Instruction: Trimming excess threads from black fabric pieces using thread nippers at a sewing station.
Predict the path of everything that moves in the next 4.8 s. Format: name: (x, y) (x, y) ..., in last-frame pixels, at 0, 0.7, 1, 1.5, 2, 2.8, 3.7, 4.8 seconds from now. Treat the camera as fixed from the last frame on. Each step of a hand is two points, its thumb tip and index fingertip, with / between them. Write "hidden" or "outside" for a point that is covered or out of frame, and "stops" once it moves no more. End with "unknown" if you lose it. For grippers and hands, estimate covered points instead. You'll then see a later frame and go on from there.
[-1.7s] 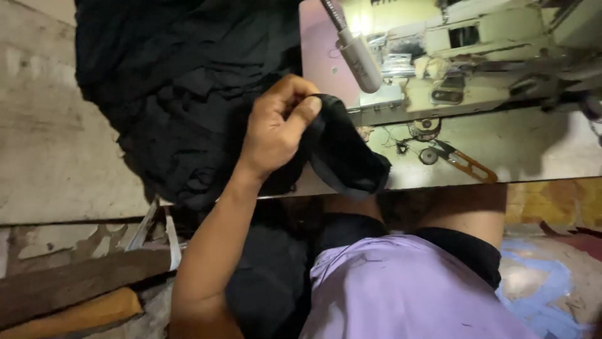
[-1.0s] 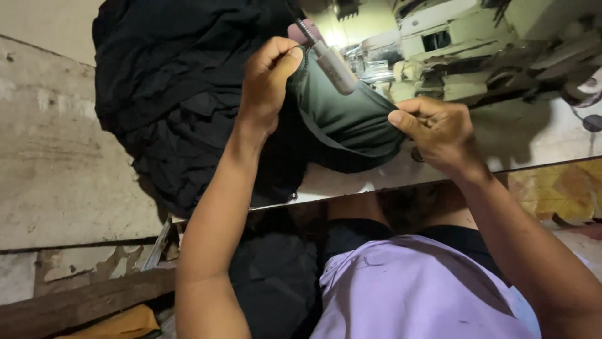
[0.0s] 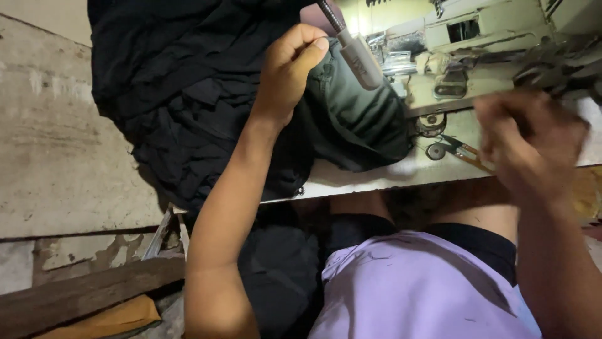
black fabric garment piece: (350, 127) (357, 126) (376, 136) (345, 141) (345, 141) (345, 141) (356, 124) (359, 125)
orange thread nippers: (468, 154) (468, 154) (468, 154) (467, 146) (461, 135) (451, 117) hidden (487, 134)
left hand: (323, 43)/(322, 55) (329, 68)/(328, 72) (359, 121)/(367, 97) (379, 221)/(380, 219) (370, 223)/(375, 219) (300, 250)/(308, 223) (308, 78)/(314, 61) (341, 94)/(340, 96)
right hand: (484, 96)/(481, 119) (543, 104)/(537, 106) (569, 105)/(554, 110) (463, 142)/(474, 135) (507, 162)/(499, 167) (439, 126)/(450, 116) (446, 105)/(445, 98) (419, 101)/(417, 101)

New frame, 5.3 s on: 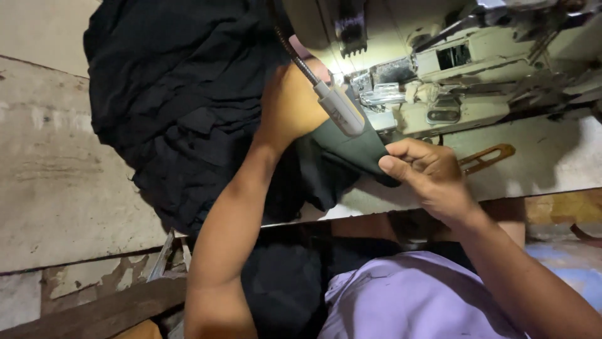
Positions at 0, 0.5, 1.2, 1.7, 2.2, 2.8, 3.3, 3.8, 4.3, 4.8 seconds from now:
black fabric garment piece: (343, 151) (334, 145) (332, 143) (332, 144) (334, 143) (353, 151) (332, 145) (328, 144) (318, 153) (341, 161)
left hand: (336, 81)/(327, 88) (320, 72)/(317, 79) (329, 66)/(312, 72) (317, 76)/(314, 84) (313, 67)/(312, 80) (335, 121)/(332, 124) (307, 110)/(325, 94) (305, 159)/(298, 150) (328, 239)/(323, 238) (327, 163)/(332, 158)
right hand: (383, 159)/(382, 155) (373, 153)/(375, 145) (373, 154)/(371, 145) (374, 151)/(373, 142) (374, 150)/(372, 142) (387, 152)/(389, 138) (376, 149)/(372, 144) (366, 151)/(361, 143) (361, 206)/(352, 199) (392, 227)/(384, 223)

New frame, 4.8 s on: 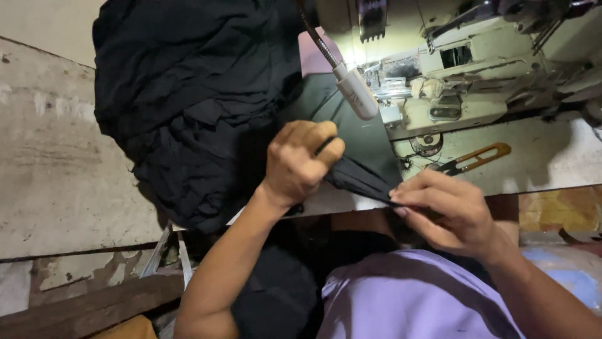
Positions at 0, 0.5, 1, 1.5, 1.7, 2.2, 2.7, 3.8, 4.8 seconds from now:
black fabric garment piece: (350, 146) (341, 128) (314, 120) (342, 118) (357, 147) (353, 144) (339, 135) (317, 116) (318, 146)
left hand: (337, 146)/(341, 143) (320, 119)/(331, 114) (291, 135)/(285, 136) (355, 165)/(361, 141) (352, 145)/(353, 125) (336, 126)/(349, 107) (326, 100)/(341, 81) (289, 122)/(283, 124) (346, 228)/(339, 230)
right hand: (399, 208)/(392, 204) (381, 159)/(375, 153) (376, 125)/(366, 122) (385, 196)/(374, 190) (389, 197)/(380, 191) (386, 182)/(379, 177) (372, 144)/(363, 144) (376, 117)/(367, 120) (367, 174)/(354, 168)

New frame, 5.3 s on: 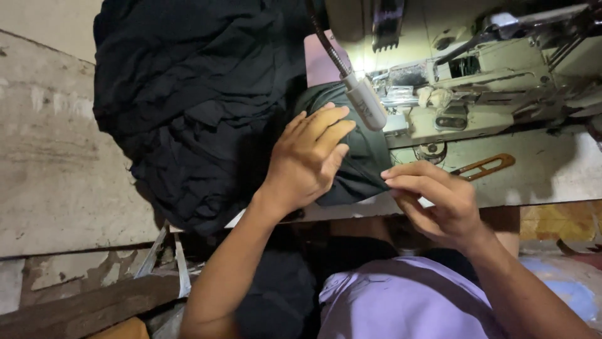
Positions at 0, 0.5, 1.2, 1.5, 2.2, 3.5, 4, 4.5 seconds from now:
black fabric garment piece: (356, 155) (353, 149) (343, 138) (345, 142) (353, 156) (352, 147) (349, 143) (347, 144)
left hand: (345, 149)/(352, 127) (342, 130)/(350, 116) (329, 115)/(347, 102) (329, 117)/(348, 105) (333, 128)/(352, 117) (343, 89)/(346, 54) (350, 80)/(350, 76) (343, 79)/(342, 79)
right hand: (393, 190)/(386, 185) (384, 182)/(380, 177) (376, 162)/(372, 162) (377, 163)/(374, 162) (395, 192)/(388, 186) unknown

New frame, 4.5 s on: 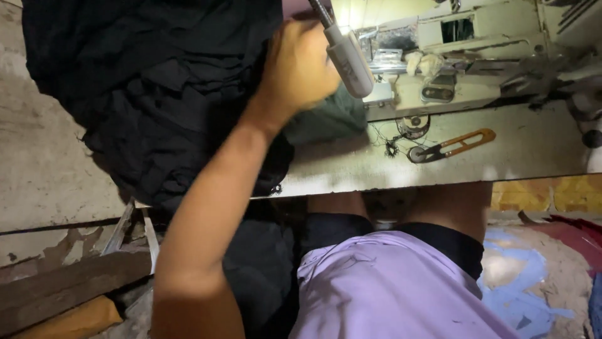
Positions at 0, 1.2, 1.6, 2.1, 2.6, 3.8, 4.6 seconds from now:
black fabric garment piece: (327, 121) (323, 157) (322, 165) (331, 148) (341, 159) (337, 141) (336, 138)
orange thread nippers: (455, 146) hidden (348, 118) (415, 107) (385, 129) (439, 123) (431, 145)
left hand: (324, 46)/(322, 46) (322, 123)/(293, 143) (321, 133)/(296, 151) (302, 128)/(297, 134) (328, 132)/(337, 130) (255, 98)/(275, 93) (322, 168)/(326, 167)

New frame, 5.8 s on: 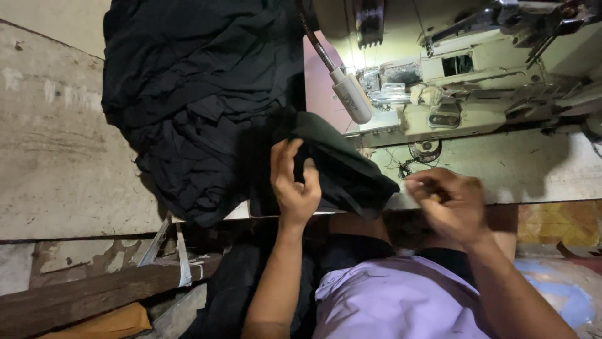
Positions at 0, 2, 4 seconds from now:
black fabric garment piece: (340, 171) (433, 200) (404, 180)
left hand: (306, 162)/(299, 139) (289, 216)/(297, 197) (129, 235)/(137, 250)
right hand: (410, 184)/(408, 177) (594, 180)/(598, 121) outside

